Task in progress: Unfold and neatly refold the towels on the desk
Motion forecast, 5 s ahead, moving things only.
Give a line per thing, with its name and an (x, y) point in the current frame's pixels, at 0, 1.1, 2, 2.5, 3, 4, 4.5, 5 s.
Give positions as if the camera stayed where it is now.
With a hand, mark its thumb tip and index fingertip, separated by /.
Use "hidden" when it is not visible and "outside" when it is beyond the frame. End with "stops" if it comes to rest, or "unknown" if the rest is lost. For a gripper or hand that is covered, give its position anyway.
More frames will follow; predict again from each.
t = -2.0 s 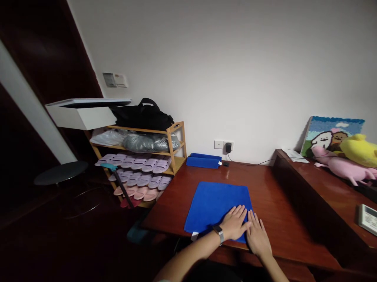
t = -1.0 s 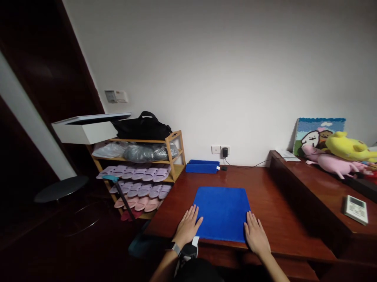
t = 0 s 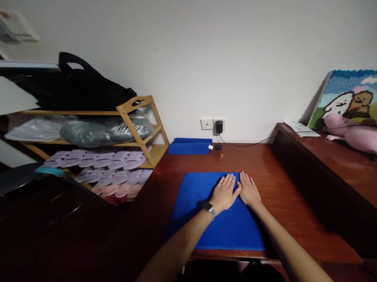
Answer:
left hand: (239, 190)/(235, 177) (196, 182)/(192, 172) (193, 198)/(186, 186) (193, 198)/(185, 186) (241, 222)/(237, 202) (206, 212)/(200, 194) (205, 214)/(202, 196) (192, 215)/(188, 196)
right hand: (238, 183)/(241, 174) (239, 190)/(243, 181) (239, 190)/(243, 180) (241, 212)/(244, 198) (241, 213)/(243, 198) (243, 222)/(246, 205) (244, 221)/(247, 205) (242, 207)/(246, 194)

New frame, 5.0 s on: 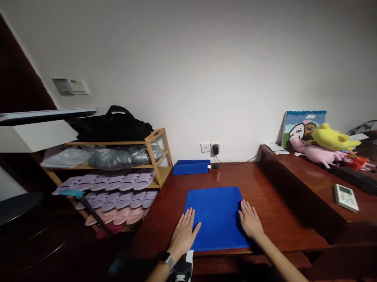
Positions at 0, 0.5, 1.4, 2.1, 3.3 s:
left hand: (200, 224)/(195, 210) (229, 208)/(225, 197) (204, 210)/(198, 199) (232, 201)/(228, 192) (225, 199)/(222, 190)
right hand: (240, 214)/(242, 204) (240, 209)/(241, 200) (234, 195)/(236, 188) (234, 197)/(237, 190) (235, 204)/(236, 195)

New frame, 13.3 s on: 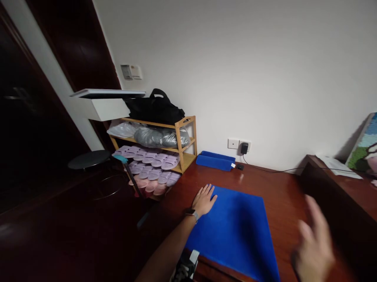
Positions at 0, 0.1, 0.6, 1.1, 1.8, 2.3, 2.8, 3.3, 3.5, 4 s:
right hand: (273, 211)/(277, 198) (269, 205)/(270, 193) (255, 207)/(258, 198) (256, 208)/(259, 199) (253, 211)/(258, 201) (255, 210)/(259, 202) (251, 227)/(256, 214) (251, 233)/(257, 219) (252, 234)/(256, 221) outside/(248, 258)

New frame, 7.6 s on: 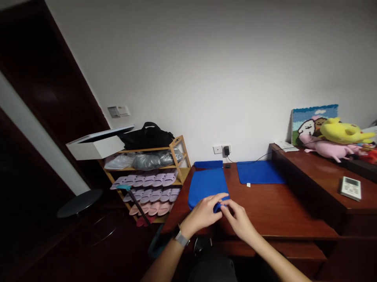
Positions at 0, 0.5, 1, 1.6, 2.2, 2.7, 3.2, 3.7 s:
blue towel: (208, 186) (207, 217) (203, 228) (203, 237) (227, 229) (226, 166) (227, 204) (229, 211)
left hand: (218, 210)/(226, 196) (210, 195)/(214, 196) (206, 214)/(210, 208) (131, 164)/(133, 164) (151, 172)/(149, 172) unknown
right hand: (224, 207)/(221, 208) (215, 222)/(214, 220) (210, 225)/(206, 219) (276, 252)/(287, 253) unknown

